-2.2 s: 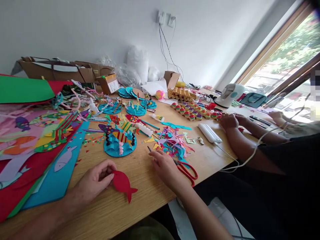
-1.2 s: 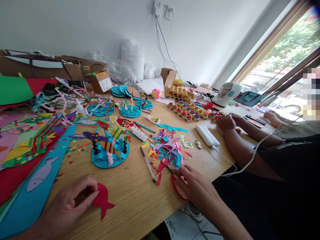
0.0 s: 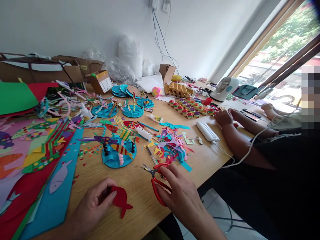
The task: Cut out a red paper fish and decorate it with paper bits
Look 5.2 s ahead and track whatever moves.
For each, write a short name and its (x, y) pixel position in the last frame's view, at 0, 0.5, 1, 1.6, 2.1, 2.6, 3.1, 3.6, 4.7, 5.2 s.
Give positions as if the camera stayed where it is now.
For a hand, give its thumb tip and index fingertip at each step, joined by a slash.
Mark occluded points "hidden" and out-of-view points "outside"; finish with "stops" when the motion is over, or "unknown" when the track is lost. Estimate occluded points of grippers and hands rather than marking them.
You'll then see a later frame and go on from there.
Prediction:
red paper fish: (121, 199) (128, 209) (128, 209) (128, 209) (128, 209) (128, 209) (121, 198) (133, 208) (131, 213) (136, 208)
red-handled scissors: (157, 179) (145, 180) (146, 180) (159, 175) (174, 175) (199, 175) (170, 198) (162, 196) (156, 200) (153, 187)
left hand: (117, 190)/(116, 195) (118, 193)/(122, 186) (128, 182)/(133, 185) (145, 177)/(148, 176) (147, 167)/(148, 172) (163, 165)/(168, 167) (113, 190)/(123, 179) (124, 199)/(121, 199) (132, 191)/(128, 195) (137, 188)/(135, 194)
right hand: (159, 182)/(155, 175) (147, 182)/(148, 175) (146, 182)/(149, 177) (161, 176)/(162, 171) (173, 175)/(171, 168) (193, 172)/(188, 172) (160, 205)/(171, 204) (148, 207)/(149, 196) (141, 203)/(144, 202) (135, 201)/(140, 188)

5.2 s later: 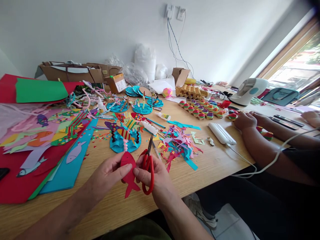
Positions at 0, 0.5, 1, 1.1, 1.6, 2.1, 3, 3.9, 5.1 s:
red paper fish: (129, 173) (123, 171) (125, 170) (128, 172) (129, 172) (129, 172) (127, 173) (125, 176) (125, 177)
red-handled scissors: (149, 163) (143, 185) (144, 184) (143, 185) (143, 188) (143, 186) (143, 187) stops
left hand: (134, 164)/(132, 170) (131, 161)/(128, 166) (131, 160)/(132, 161) (134, 162)/(131, 164) (136, 163)/(132, 166) (135, 163)/(130, 168) (136, 164)/(132, 166) (135, 167)/(134, 170) (137, 165)/(132, 174)
right hand: (130, 172)/(138, 166) (132, 179)/(135, 196) (134, 177)/(136, 194) (133, 179)/(136, 197) (132, 180)/(134, 199) (131, 181)/(132, 200) (135, 181)/(132, 203) (133, 183)/(137, 204) (134, 184)/(137, 203)

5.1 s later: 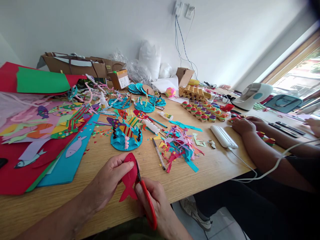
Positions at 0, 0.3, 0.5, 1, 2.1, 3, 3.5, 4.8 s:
red paper fish: (130, 176) (129, 176) (129, 176) (128, 177) (127, 181) (127, 185) (127, 186) (126, 191)
left hand: (139, 163)/(134, 172) (138, 163)/(134, 171) (139, 163)/(134, 171) (140, 163)/(137, 170) (136, 164)/(141, 166) (137, 167)/(142, 168) (138, 169)/(141, 170) (138, 173)/(143, 174)
right hand: (135, 182)/(137, 202) (134, 183)/(137, 204) (135, 183)/(138, 204) (135, 183)/(137, 203) (131, 188)/(139, 203) (131, 189)/(141, 203) (131, 190)/(142, 203) (140, 184)/(143, 201)

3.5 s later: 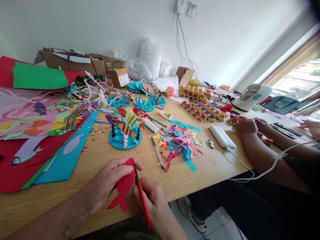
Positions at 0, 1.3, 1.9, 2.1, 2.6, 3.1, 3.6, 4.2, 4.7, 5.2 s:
red paper fish: (125, 184) (123, 189) (118, 197) (119, 189) (113, 173) (105, 168) (108, 171) (109, 167) (95, 158) (101, 157)
red-handled scissors: (141, 192) (147, 189) (145, 163) (151, 162) (151, 161) (147, 166) (147, 166) (148, 165) (135, 189) (135, 186)
left hand: (136, 167)/(140, 168) (137, 172)/(141, 172) (136, 185)/(130, 192) (130, 169)/(129, 179) (132, 174)/(129, 178) (124, 162)/(124, 171) (127, 166)/(128, 174) (125, 167)/(124, 177) (121, 159)/(122, 161) (128, 160)/(127, 164)
right hand: (129, 188)/(139, 201) (138, 183)/(141, 199) (132, 178)/(135, 169) (134, 172)/(140, 164) (133, 164)/(137, 159) (129, 169)/(135, 163) (129, 167)/(136, 164) (130, 168)/(134, 163) (126, 185)/(132, 197) (121, 181)/(128, 198)

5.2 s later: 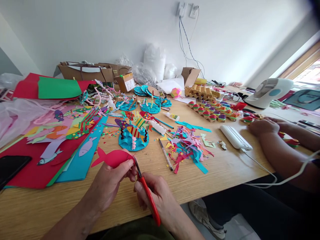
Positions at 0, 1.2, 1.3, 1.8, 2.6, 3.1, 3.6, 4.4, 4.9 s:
red paper fish: (114, 158) (130, 157) (130, 157) (131, 157) (130, 158) stops
red-handled scissors: (145, 187) (156, 187) (157, 188) (156, 187) (155, 187) (155, 189) stops
left hand: (138, 160)/(137, 165) (150, 164)/(150, 168) (150, 164)/(150, 167) (150, 164)/(150, 169) (149, 164)/(151, 167) (149, 167)/(150, 169) (149, 168)/(150, 171) (148, 166)/(149, 170) (149, 167)/(148, 175)
right hand: (132, 181)/(139, 198) (145, 180)/(149, 199) (147, 180)/(149, 199) (147, 179)/(149, 197) (144, 180)/(151, 197) (145, 183)/(148, 201) stops

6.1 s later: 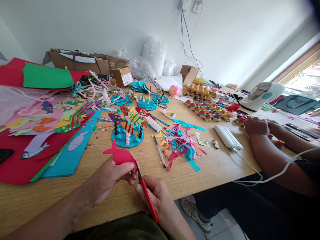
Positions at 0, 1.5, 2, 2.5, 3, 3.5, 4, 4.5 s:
red-handled scissors: (145, 187) (143, 188) (144, 187) (147, 187) (146, 186) (147, 186) (160, 184) (151, 188)
right hand: (131, 185)/(142, 200) (130, 186)/(143, 200) (130, 186)/(142, 200) (138, 182)/(138, 197) (137, 180)/(135, 196) (137, 182)/(137, 197) (153, 183)/(165, 189) (139, 181)/(145, 195)

